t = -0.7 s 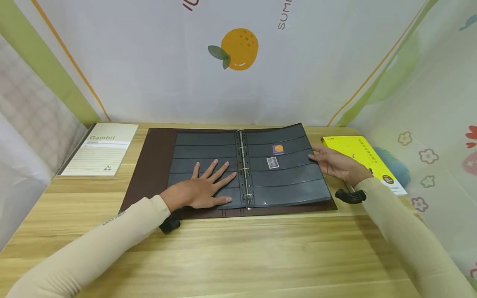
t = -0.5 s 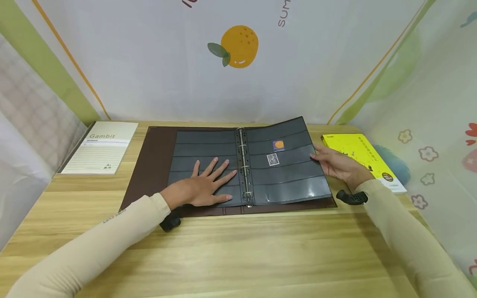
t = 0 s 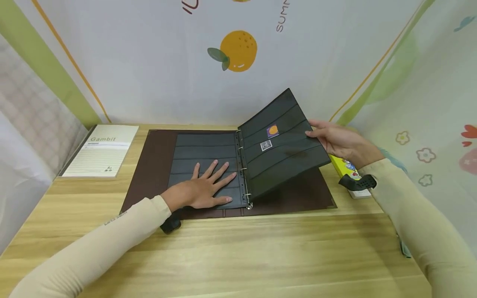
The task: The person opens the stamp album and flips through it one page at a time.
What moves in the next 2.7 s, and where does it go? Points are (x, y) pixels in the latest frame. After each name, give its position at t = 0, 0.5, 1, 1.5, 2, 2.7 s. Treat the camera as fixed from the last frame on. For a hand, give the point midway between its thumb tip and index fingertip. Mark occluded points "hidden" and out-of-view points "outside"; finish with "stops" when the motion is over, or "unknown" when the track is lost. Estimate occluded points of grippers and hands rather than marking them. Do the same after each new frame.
black stamp album page: (282, 147) (275, 144) (271, 150) (253, 138) (209, 154) (206, 171)
right hand: (305, 125) (294, 118) (290, 112) (284, 122) (284, 166) (283, 173)

